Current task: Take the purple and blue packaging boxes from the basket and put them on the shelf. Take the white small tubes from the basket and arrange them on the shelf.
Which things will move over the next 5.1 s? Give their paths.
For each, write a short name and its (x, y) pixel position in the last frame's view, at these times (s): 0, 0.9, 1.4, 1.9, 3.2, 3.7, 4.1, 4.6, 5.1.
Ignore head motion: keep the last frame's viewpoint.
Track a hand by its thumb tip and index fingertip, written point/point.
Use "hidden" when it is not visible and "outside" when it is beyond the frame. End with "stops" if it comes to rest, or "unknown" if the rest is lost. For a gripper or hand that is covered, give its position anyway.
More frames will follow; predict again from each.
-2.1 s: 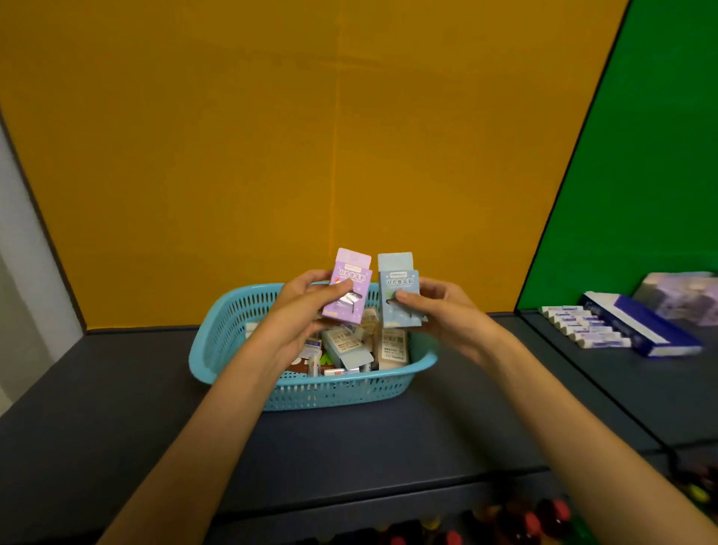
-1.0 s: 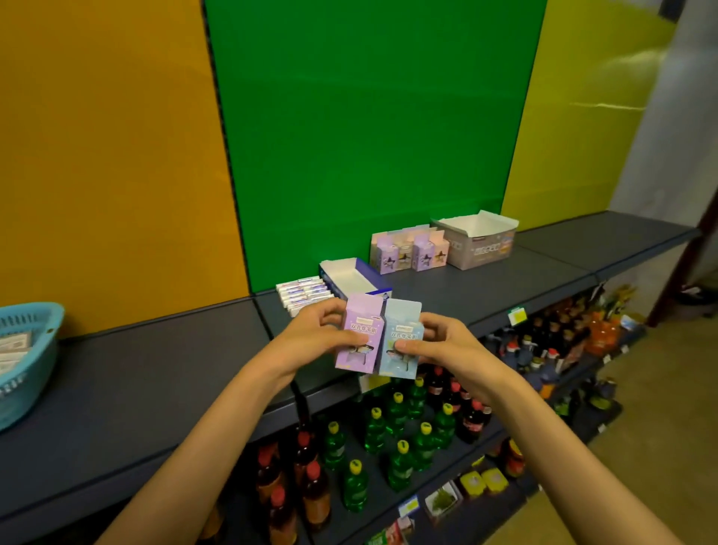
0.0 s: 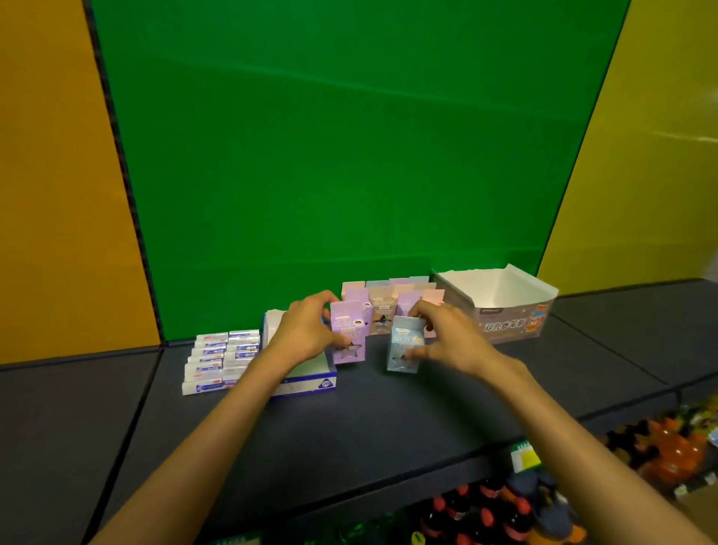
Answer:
purple packaging box: (348, 333) (361, 320) stops
blue packaging box: (405, 344) (387, 317) stops
left hand: (352, 344)/(343, 314) (365, 332)/(355, 306) (357, 310)/(345, 289) (266, 351)/(244, 328) outside outside outside outside outside
right hand: (402, 356)/(409, 324) (385, 319)/(384, 285) (376, 303)/(371, 291) (283, 342)/(270, 329) outside outside outside outside outside

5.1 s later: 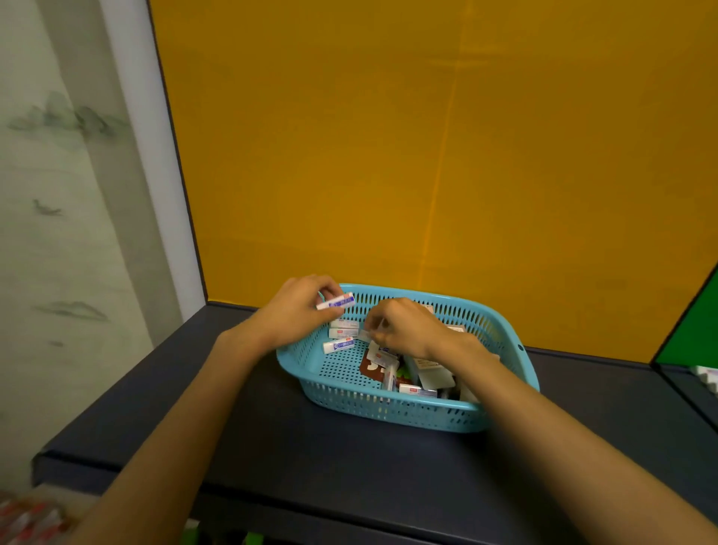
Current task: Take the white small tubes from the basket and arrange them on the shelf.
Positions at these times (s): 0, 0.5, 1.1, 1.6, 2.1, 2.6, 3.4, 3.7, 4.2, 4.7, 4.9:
small white tube: (335, 301) (298, 287) (307, 300) (436, 331) outside outside outside outside outside outside outside
small white tube: (339, 345) (338, 346) (345, 334) (495, 331) outside outside outside outside outside outside outside
left hand: (343, 307)/(344, 296) (306, 294)/(301, 279) (316, 305)/(316, 291) (444, 337)/(445, 319) outside outside outside outside outside outside outside
right hand: (369, 333)/(367, 329) (341, 351)/(345, 342) (354, 336)/(351, 329) (498, 337)/(488, 330) outside outside outside outside outside outside outside

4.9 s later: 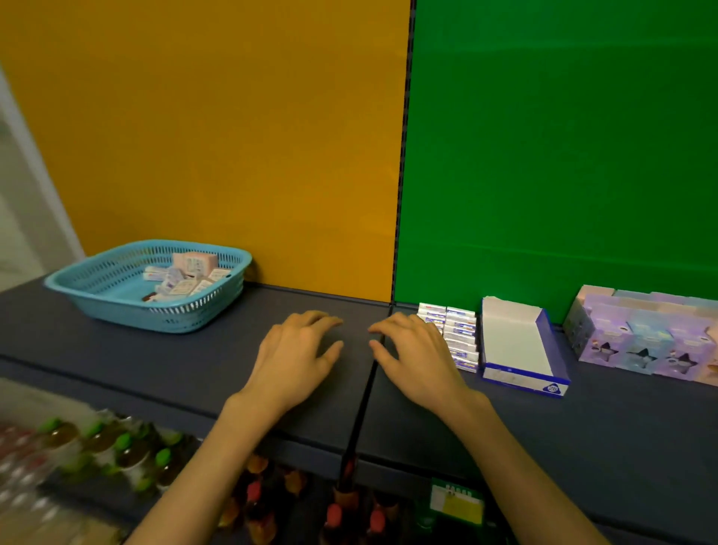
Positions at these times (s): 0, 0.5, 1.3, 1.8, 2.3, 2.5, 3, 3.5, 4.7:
small white tube: (156, 271) (156, 271) (156, 271) (156, 271) (156, 271) (157, 272) (158, 276) (120, 233) (94, 224)
small white tube: (150, 278) (150, 278) (150, 278) (150, 278) (150, 278) (150, 278) (150, 278) (150, 278) (152, 249)
left hand: (342, 339)/(341, 312) (168, 334)/(168, 307) (11, 291)/(22, 270) (91, 239)/(100, 225) (150, 254)/(162, 243) (158, 266)/(169, 256) (153, 284)/(161, 271) (127, 238)/(132, 225) (98, 227)/(106, 213)
right hand: (371, 337)/(369, 324) (220, 335)/(222, 319) (99, 286)/(113, 278) (152, 255)/(161, 245) (168, 249)/(177, 240) (168, 248)/(176, 241) (168, 251)/(174, 244) (150, 258)/(155, 253) (136, 251)/(140, 242)

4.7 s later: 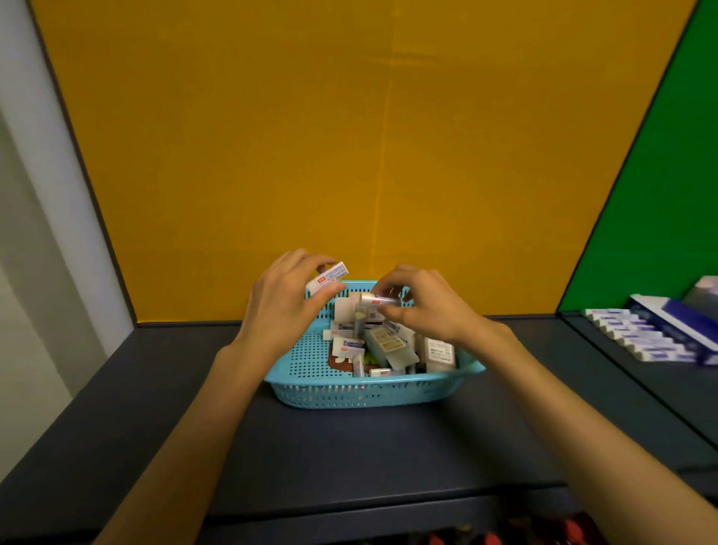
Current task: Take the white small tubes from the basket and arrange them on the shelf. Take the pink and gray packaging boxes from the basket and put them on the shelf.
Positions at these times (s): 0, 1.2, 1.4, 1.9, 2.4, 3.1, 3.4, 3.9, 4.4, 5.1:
small white tube: (326, 278) outside outside (688, 369) (662, 361) stops
small white tube: (379, 300) outside outside outside (689, 363) stops
left hand: (341, 282)/(332, 259) outside outside (700, 371)/(689, 360) (680, 373)/(664, 351) (676, 362)/(664, 350) (683, 360)/(662, 344) (693, 357)/(661, 329) (642, 411)/(600, 368) (477, 453)/(441, 401)
right hand: (379, 306)/(374, 294) outside outside outside (692, 362)/(683, 352) (692, 360)/(678, 348) (701, 360)/(681, 345) (700, 357)/(674, 346) (653, 397)/(622, 377) (530, 394)/(510, 371)

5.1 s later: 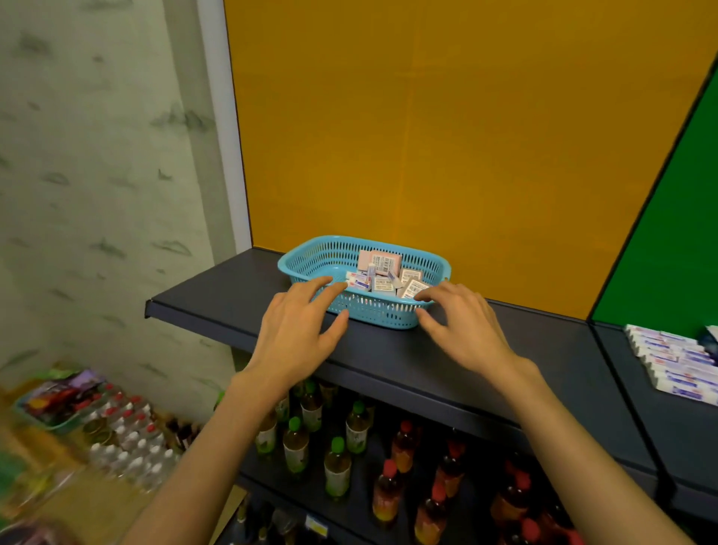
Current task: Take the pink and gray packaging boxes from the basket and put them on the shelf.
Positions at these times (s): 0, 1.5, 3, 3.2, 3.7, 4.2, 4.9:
pink packaging box: (379, 263) (384, 264) (351, 241) (359, 240) (419, 257) (626, 356) outside
gray packaging box: (414, 291) (412, 294) (391, 263) (405, 249) (454, 265) (699, 391) outside
left hand: (343, 311)/(339, 281) (382, 273)/(383, 260) (351, 242)/(341, 227) (358, 243)/(357, 233) (421, 267)/(425, 249) (631, 358)/(638, 341) outside
right hand: (418, 309)/(418, 296) (411, 293)/(418, 283) (400, 254)/(417, 254) (418, 245)/(436, 247) (451, 268)/(456, 266) (695, 380)/(691, 376) outside

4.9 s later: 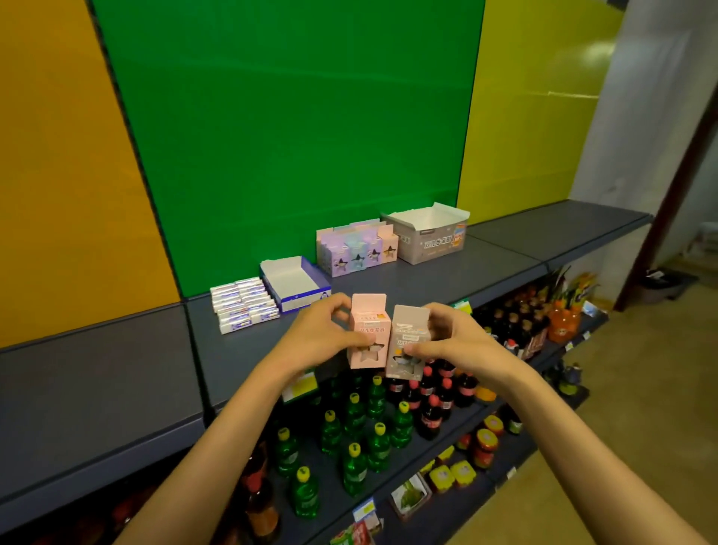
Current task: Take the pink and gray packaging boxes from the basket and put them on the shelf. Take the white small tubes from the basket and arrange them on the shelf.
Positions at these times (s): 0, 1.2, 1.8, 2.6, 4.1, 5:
pink packaging box: (368, 331) (384, 249) (386, 244) (397, 240) hidden hidden
gray packaging box: (407, 342) (406, 240) (402, 240) (413, 236) hidden hidden
left hand: (375, 339)/(362, 315) (386, 251)/(370, 237) (385, 250)/(367, 227) (316, 270)/(291, 256) outside outside
right hand: (408, 351)/(406, 324) (403, 244)/(398, 226) (395, 243)/(387, 227) (329, 262)/(313, 253) outside outside

